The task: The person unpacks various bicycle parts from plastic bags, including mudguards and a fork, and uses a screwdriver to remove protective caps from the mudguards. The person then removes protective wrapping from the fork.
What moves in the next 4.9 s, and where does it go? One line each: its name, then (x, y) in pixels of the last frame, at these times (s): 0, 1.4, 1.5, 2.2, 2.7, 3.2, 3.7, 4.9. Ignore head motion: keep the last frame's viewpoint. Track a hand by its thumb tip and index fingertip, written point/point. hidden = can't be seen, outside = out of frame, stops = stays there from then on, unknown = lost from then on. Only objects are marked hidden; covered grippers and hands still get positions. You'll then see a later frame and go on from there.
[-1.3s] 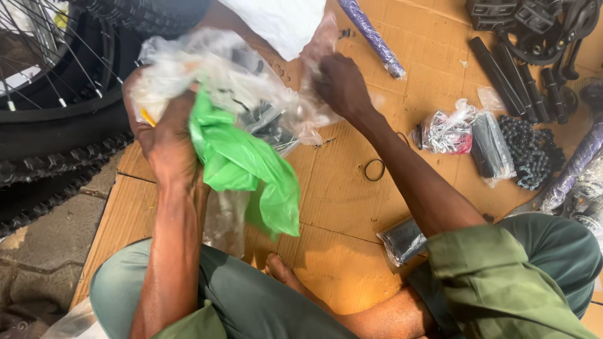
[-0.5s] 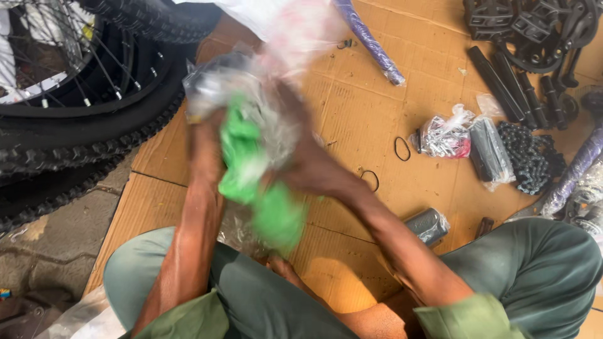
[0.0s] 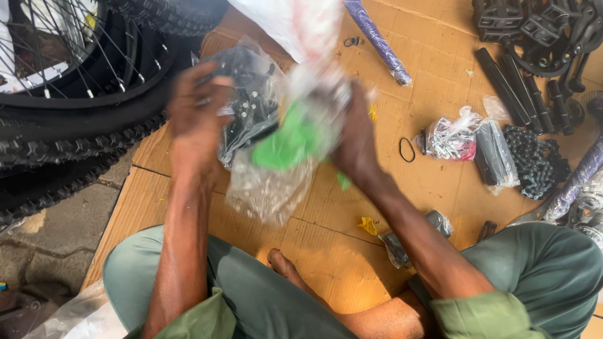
bunch of green and clear plastic wrappers: (301, 127) (322, 245) (343, 229) (384, 142) hidden hidden hidden hidden
white plastic bag: (273, 21) outside outside (422, 3) (331, 47) (289, 80) (213, 222) (214, 207)
left hand: (232, 87)/(217, 73) (295, 28)/outside (306, 28)/(346, 10) (392, 97)/(470, 74) (309, 68)/outside (390, 135)/(385, 106) (300, 177)/(282, 167) (318, 165)/(314, 163)
right hand: (300, 128)/(308, 91) (319, 251)/(323, 225) (346, 233)/(330, 206) (348, 81)/(345, 44) (302, 80)/(294, 44) (285, 153)/(269, 141) (226, 276)/(210, 256) outside

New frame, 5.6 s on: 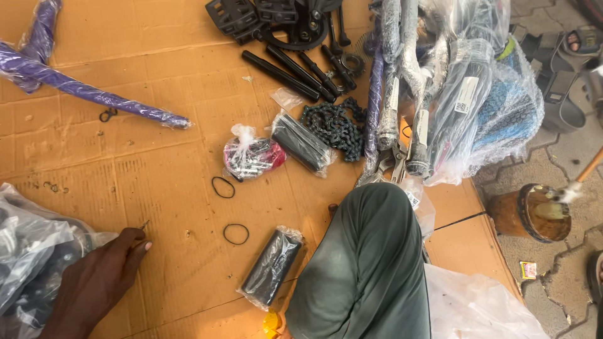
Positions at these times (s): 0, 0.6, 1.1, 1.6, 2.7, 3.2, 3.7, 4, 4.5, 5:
silver pump with orange hose: (586, 174) (535, 54) hidden hidden hidden hidden hidden hidden hidden hidden
silver wrapped bicycle fork: (421, 85) (421, 85) (427, 68) outside (48, 131) (48, 131) (59, 160) (47, 167) stops
silver wrapped bicycle fork: (392, 66) (392, 66) (392, 66) (392, 66) (392, 66) (392, 66) (381, 51) outside outside (89, 131)
left hand: (145, 249)/(135, 240) (144, 236)/(134, 228) (120, 231)/(96, 221) (124, 217)/(102, 223) (39, 195)/(41, 199) (123, 222)/(101, 196) (149, 212)/(132, 200) (92, 198)/(96, 197) (94, 190)/(106, 195) (83, 188)/(110, 199)
right hand: (515, 86)/(523, 81) (453, 88)/(460, 83) (415, 101)/(435, 90) (465, 144)/(447, 135) (134, 100)/(128, 95) (399, 83)/(428, 79) (379, 65)/(388, 65) (381, 57)/(386, 66) (354, 22)/(346, 29) (136, 150)/(119, 135)

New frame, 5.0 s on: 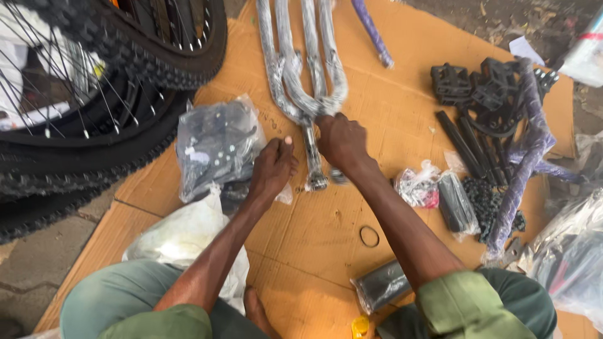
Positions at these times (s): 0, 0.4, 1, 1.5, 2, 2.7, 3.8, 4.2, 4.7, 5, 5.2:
silver wrapped bicycle fork: (322, 107) (319, 108) (319, 111) (327, 127) (335, 132) (317, 121) (295, 109) (296, 109) (296, 112) stops
purple wrapped handlebar: (537, 139) (537, 139) (537, 139) (537, 139) (537, 139) (537, 139) (544, 88) (357, 45) (345, 46) stops
black mudguard with red marking: (575, 231) (575, 231) (575, 231) (575, 231) (575, 231) (575, 231) (575, 231) (575, 231) (570, 182) (583, 186) (567, 170)
black mudguard in clear plastic: (579, 234) (579, 234) (579, 234) (579, 234) (579, 234) (579, 234) (579, 234) (579, 234) (571, 185) (584, 189) (569, 174)
strip of clear stretch wrap: hidden hidden hidden hidden hidden hidden hidden hidden (561, 174) (569, 161) (540, 145)
left hand: (290, 139)/(291, 156) (299, 140)/(298, 158) (300, 147)/(305, 163) (309, 153)/(305, 169) (295, 130)/(298, 140) (328, 164)/(307, 150) (297, 149)/(298, 144) (286, 133)/(295, 148) (289, 134)/(287, 144) (314, 146)/(303, 135) (347, 147)/(344, 147)
right hand: (329, 135)/(323, 119) (362, 173)/(360, 175) (335, 163)/(336, 163) (356, 186)/(361, 184) (348, 199)/(356, 179) (353, 178)/(356, 170) (488, 151)/(500, 145) (365, 102)/(376, 83) (513, 199)/(586, 199) (558, 193)/(562, 197) (557, 186)/(571, 182)

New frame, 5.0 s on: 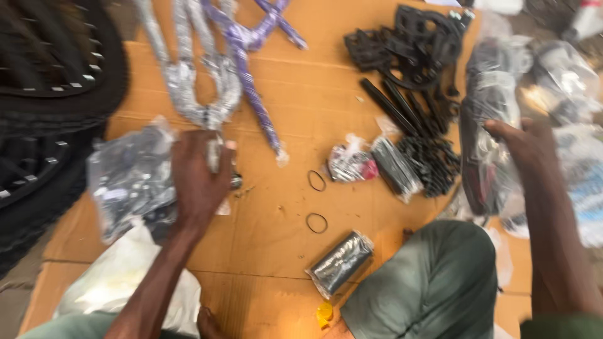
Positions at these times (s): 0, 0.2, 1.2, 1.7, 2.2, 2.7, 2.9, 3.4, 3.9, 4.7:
black mudguard with red marking: (490, 118) (456, 109) (14, 211) (111, 201) (250, 177) (188, 188) (104, 167) (273, 184) (179, 184) (261, 186)
black mudguard in clear plastic: (492, 121) (459, 112) (171, 161) (207, 167) (281, 171) (238, 175) (211, 145) (305, 179) (250, 166) (307, 175)
strip of clear stretch wrap: (491, 94) (454, 87) (282, 129) (280, 144) (296, 141) (304, 149) (319, 141) (304, 139) (301, 146) (299, 131)
long clear plastic sleeve: hidden hidden (250, 61) (266, 72) (365, 82) (310, 78) (255, 67) (401, 113) (300, 76) (405, 95)
left hand: (230, 148)/(218, 140) (258, 141)/(263, 141) (304, 170)/(247, 122) (293, 167)/(243, 135) (296, 194)/(281, 145) (271, 192)/(291, 149) (270, 169)/(265, 128) (306, 209)/(297, 148) (271, 187)/(290, 149) (312, 206)/(290, 147)
right hand: (488, 128)/(494, 131) (479, 123)/(490, 115) (269, 144)/(291, 110) (274, 133)/(282, 132) (265, 41)/(293, 4) (316, 152)/(306, 135) (338, 164)/(334, 161) (225, 70)/(237, 53) (316, 146)/(310, 124) unknown

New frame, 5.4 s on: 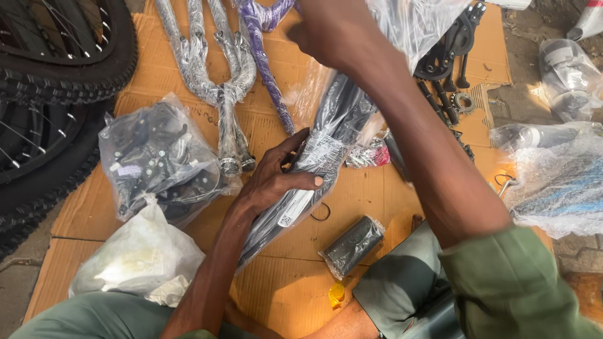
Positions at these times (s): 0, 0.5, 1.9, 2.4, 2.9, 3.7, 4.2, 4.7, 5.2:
black mudguard with red marking: (325, 146) (298, 129) (270, 130) (269, 126) (274, 127) (286, 116) (271, 122) (265, 111) (213, 68)
black mudguard in clear plastic: (327, 149) (298, 134) (295, 124) (317, 119) stops
strip of clear stretch wrap: (311, 99) (300, 129) (139, 91) stops
long clear plastic sleeve: (363, 75) (312, 68) (262, 82) (260, 89) (263, 100) (277, 121) (263, 99) (265, 83) (238, 85)
left hand: (312, 185)/(306, 134) (282, 156)/(301, 150) (258, 134)/(263, 134) (272, 129)/(275, 129) (279, 121)/(277, 120) (241, 130)/(246, 135) (262, 115)/(247, 118) (224, 69)/(216, 69) (160, 63)/(151, 60)
right hand: (299, 26)/(310, 17) (336, 127)/(328, 123) (301, 164)/(321, 139) (285, 136)/(286, 125) (281, 126)/(281, 125) (337, 84)/(336, 83) (275, 152)/(277, 139) (273, 165)/(293, 170) (334, 208)/(343, 204)

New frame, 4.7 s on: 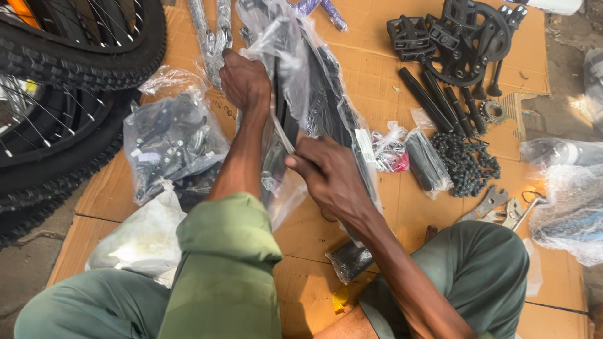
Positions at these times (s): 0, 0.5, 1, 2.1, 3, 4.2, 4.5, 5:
black mudguard with red marking: (285, 108) (239, 62) (233, 53) (258, 166) (296, 150) (225, 98) (274, 103) (298, 108)
long clear plastic sleeve: (287, 80) (262, 81) (261, 85) (322, 77) (372, 84) (177, 177) (88, 219) (99, 204)
left hand: (249, 64)/(241, 64) (189, 55)/(180, 52) (242, 51)/(231, 62) (271, 136)/(286, 136) (298, 184)/(291, 174) (259, 114)/(261, 93) (289, 97)/(288, 120) (283, 102)/(292, 104)
right hand: (288, 164)/(309, 170) (347, 212)/(357, 209) (304, 108)/(276, 118) (383, 120)/(381, 108) (443, 32)/(471, 33) (234, 174)/(232, 167) (163, 247)/(171, 233) (301, 294)/(304, 287)

